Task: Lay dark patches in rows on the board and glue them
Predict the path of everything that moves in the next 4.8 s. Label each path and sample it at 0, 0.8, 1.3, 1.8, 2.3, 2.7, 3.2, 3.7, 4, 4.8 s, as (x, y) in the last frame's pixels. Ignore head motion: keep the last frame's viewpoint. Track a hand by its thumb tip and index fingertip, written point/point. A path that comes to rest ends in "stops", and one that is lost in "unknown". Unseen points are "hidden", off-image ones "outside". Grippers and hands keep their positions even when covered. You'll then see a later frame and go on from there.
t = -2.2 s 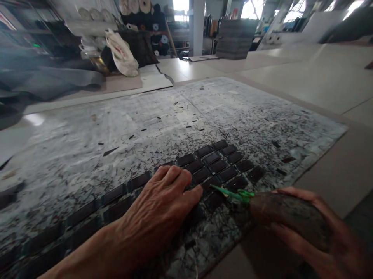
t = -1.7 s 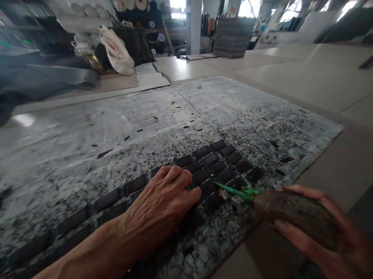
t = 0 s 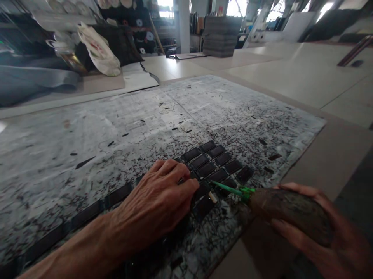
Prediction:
brown glue squeeze bottle with green nozzle: (287, 212) (288, 209) (294, 204) (295, 203) (295, 201) (295, 200) (298, 201) (304, 202) (300, 199) (301, 197)
left hand: (188, 194)/(193, 197) (200, 188)/(206, 185) (198, 187)/(205, 187) (199, 185)/(203, 191) (202, 180)/(202, 189) (210, 169)/(224, 170) (213, 171)/(223, 168) stops
right hand: (273, 215)/(282, 193) (275, 210)/(281, 191) (283, 207)/(291, 191) (284, 206)/(294, 191) (284, 204)/(293, 187) (286, 197)/(293, 187) (287, 199)/(295, 187) (290, 204)/(301, 189) (287, 202)/(297, 189) (286, 198)/(296, 185)

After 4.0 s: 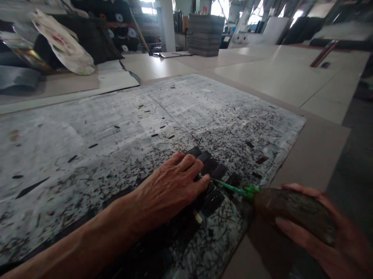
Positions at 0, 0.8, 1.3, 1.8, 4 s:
brown glue squeeze bottle with green nozzle: (290, 210) (290, 207) (289, 203) (287, 195) (294, 205)
right hand: (277, 215)/(286, 197) (276, 211)/(285, 193) (278, 204)/(286, 189) (277, 198)/(287, 183) (281, 206)/(290, 191)

